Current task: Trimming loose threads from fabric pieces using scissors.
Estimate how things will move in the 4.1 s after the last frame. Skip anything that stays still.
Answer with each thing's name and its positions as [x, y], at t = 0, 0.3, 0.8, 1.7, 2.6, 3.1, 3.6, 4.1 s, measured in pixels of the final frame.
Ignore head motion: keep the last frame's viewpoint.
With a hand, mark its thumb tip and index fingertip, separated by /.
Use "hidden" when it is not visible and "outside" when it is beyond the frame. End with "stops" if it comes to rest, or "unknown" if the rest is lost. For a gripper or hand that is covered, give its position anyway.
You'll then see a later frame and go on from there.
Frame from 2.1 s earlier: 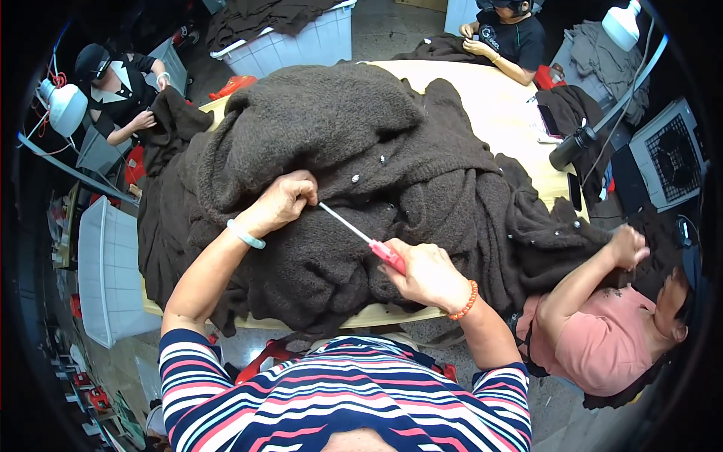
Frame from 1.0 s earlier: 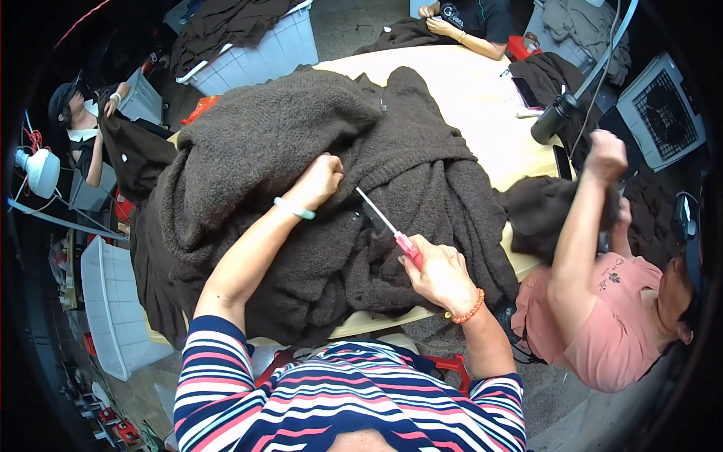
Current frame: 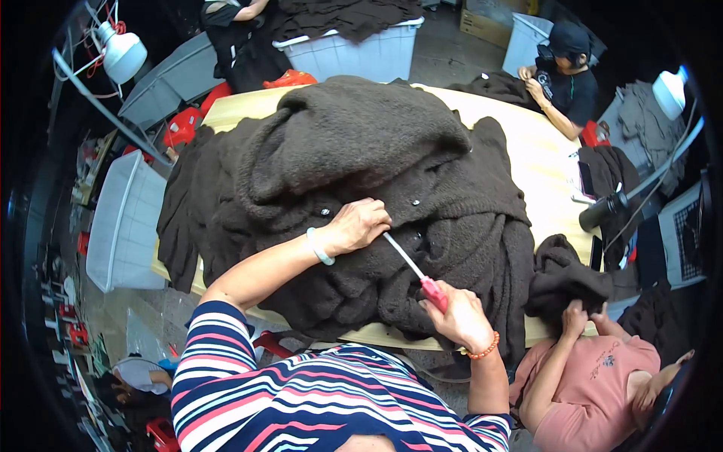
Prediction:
red air blow gun with metal nozzle: [433, 293] [447, 276] [368, 176] [518, 91] [387, 118] [535, 248] [438, 296] [410, 289]
dark brown knit cardigan: [356, 147] [343, 149] [352, 197] [333, 136] [350, 190] [399, 201] [389, 203] [381, 202]
left hand: [383, 229]/[383, 221] [319, 212]/[321, 195] [395, 334]/[399, 328] [226, 145]/[234, 133] [375, 234]/[373, 232] [375, 242]/[375, 240] [369, 198]/[374, 192] [365, 212]/[370, 200]
right hand: [428, 301]/[434, 290] [440, 284]/[443, 273] [352, 207]/[363, 157] [485, 116]/[495, 103] [370, 152]/[403, 122] [520, 247]/[533, 236] [428, 304]/[440, 289] [404, 298]/[419, 286]

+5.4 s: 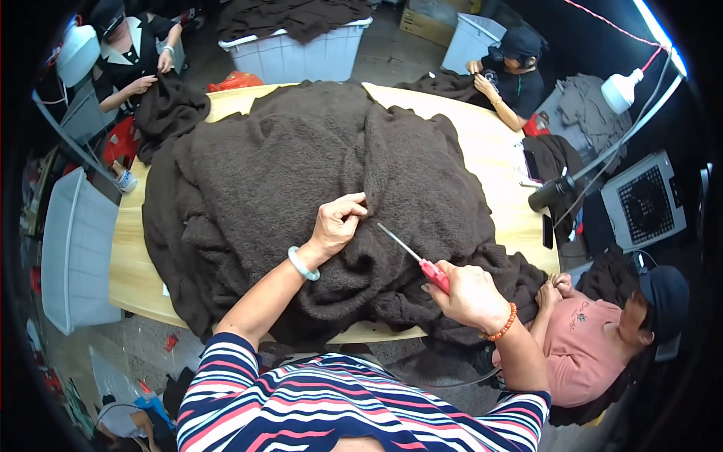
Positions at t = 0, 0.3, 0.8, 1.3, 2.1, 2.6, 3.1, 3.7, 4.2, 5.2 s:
red air blow gun with metal nozzle: [433, 273] [440, 266] [428, 269] [455, 298] [467, 249] [437, 238] [388, 218] [394, 244] [394, 251] [470, 232]
dark brown knit cardigan: [350, 192] [355, 191] [357, 196] [357, 203] [305, 184] [117, 301] [62, 353] [128, 229] hidden hidden
dark brown knit cardigan: hidden hidden hidden hidden hidden hidden [312, 213] [312, 213] [312, 213] [294, 166]
left hand: [358, 213]/[364, 209] [367, 172]/[366, 164] [362, 184]/[359, 176] [366, 238]/[359, 222] [128, 149]/[137, 127] unknown
right hand: [427, 284]/[439, 273] [432, 276]/[443, 267] [426, 282]/[435, 268] [446, 308]/[451, 297] [452, 251]/[453, 242] [424, 246]/[422, 233] [372, 229]/[371, 221] [374, 257]/[383, 223] [377, 249]/[375, 240] [463, 238]/[458, 229]

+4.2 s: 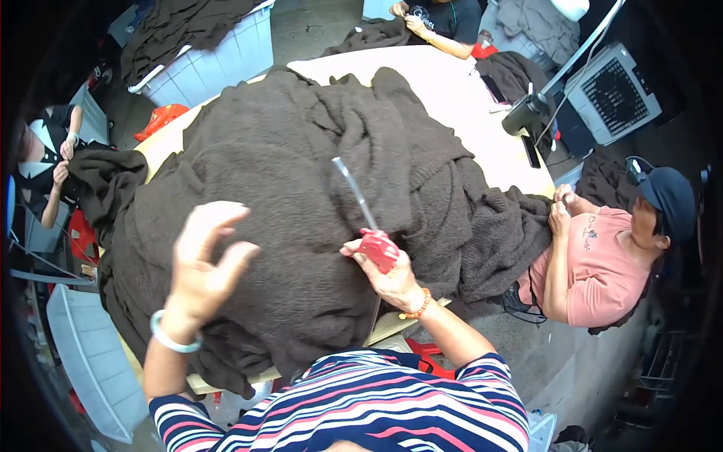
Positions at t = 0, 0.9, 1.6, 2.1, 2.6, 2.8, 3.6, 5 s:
red air blow gun with metal nozzle: [378, 249] [451, 190] [473, 206] [457, 222] [448, 210] [391, 217] [279, 135] [347, 185]
dark brown knit cardigan: [282, 215] [245, 182] [258, 183] [261, 182] [232, 157] [246, 174] [207, 176] [250, 213]
left hand: [249, 251]/[244, 214] [108, 303]/[93, 302] [382, 137]/[383, 143] [383, 157]/[378, 154] [77, 185]/[83, 161] [156, 184]/[157, 180] unknown
right hand: [360, 253]/[353, 245] [446, 200]/[437, 191] [473, 215]/[470, 203] [466, 225]/[469, 222] [453, 219]/[440, 211] [405, 227]/[394, 219] [293, 176]/[282, 138] [352, 203]/[350, 190]

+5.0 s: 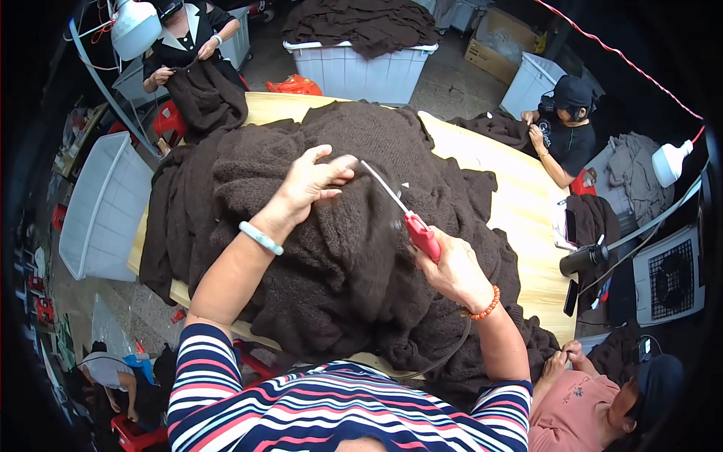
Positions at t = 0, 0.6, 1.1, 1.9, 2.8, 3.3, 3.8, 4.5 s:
red air blow gun with metal nozzle: [421, 235] [453, 284] [438, 301] [428, 289] [546, 165] [480, 233] [433, 243] [442, 251]
dark brown knit cardigan: [328, 209] [351, 212] [362, 213] [339, 203] [395, 199] [375, 177] [366, 171] [372, 165]
left hand: [349, 162]/[335, 150] [380, 223]/[376, 219] [363, 225]/[360, 222] [366, 203]/[366, 199] [379, 103]/[390, 81] [372, 200]/[380, 161] [388, 217]/[394, 193] [378, 168]/[395, 141]
right hand: [417, 250]/[421, 240] [446, 295]/[455, 290] [435, 315]/[440, 307] [425, 302]/[430, 295] [534, 192]/[535, 170] [467, 244]/[469, 240] [433, 256]/[442, 255] [431, 260]/[436, 259]

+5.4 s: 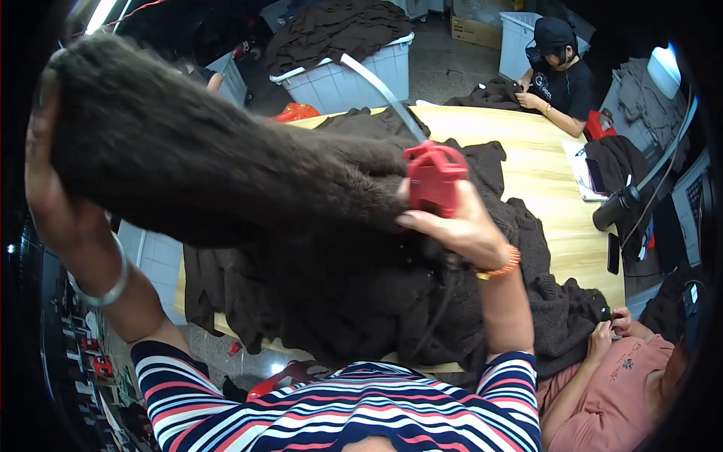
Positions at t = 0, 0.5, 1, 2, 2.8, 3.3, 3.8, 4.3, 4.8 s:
red air blow gun with metal nozzle: [433, 177] [421, 191] [429, 275] hidden [553, 304] [498, 346] [447, 376] [461, 378] [477, 321]
dark brown knit cardigan: [271, 181] [349, 202] [354, 214] [600, 221] [576, 239] stops
dark brown knit cardigan: hidden hidden hidden hidden [479, 269] [473, 283] [464, 282] stops
left hand: [61, 127]/[62, 68] [375, 236]/[378, 198] [367, 247]/[361, 222] [624, 178]/[636, 168] [460, 293]/[452, 256] [451, 298]/[449, 282] [422, 300]/[427, 295] [405, 336]/[418, 319] [405, 375]/[423, 354]
right hand: [404, 217]/[403, 193] [407, 212]/[412, 208] [432, 290]/[444, 284] [601, 229]/[610, 210] [543, 311]/[554, 289] [492, 354]/[503, 329] [442, 385]/[454, 363] [454, 384]/[466, 365] [455, 330]/[483, 307]

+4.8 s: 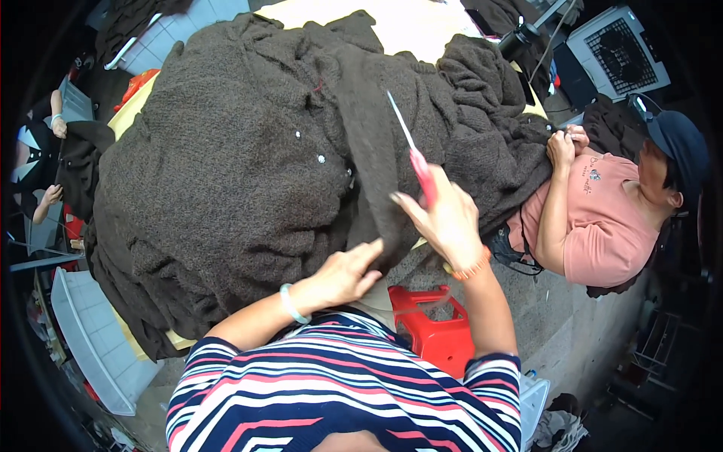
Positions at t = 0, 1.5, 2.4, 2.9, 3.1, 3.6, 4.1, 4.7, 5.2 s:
red air blow gun with metal nozzle: [423, 175] [475, 89] [248, 185] [305, 169] [355, 176] [313, 185] [344, 195] [308, 207] [276, 194]
dark brown knit cardigan: [384, 147] [282, 112] [246, 117] [251, 109] [261, 114] [255, 118] [256, 119] [249, 118] [246, 121]
left hand: [377, 275]/[381, 243] [161, 204]/[153, 191] [167, 179]/[166, 181] [195, 170]/[212, 164] [229, 166]/[247, 158] [207, 184]/[221, 182] [209, 187]/[226, 170] [161, 184]/[176, 175] [177, 188]/[184, 183]
right hand: [402, 197]/[420, 158] [458, 99]/[464, 111] [252, 207]/[270, 185] [303, 193]/[312, 173] [353, 195]/[363, 178] [319, 206]/[332, 184] [346, 215]/[352, 196] [306, 228]/[313, 206] [279, 215]/[293, 195]

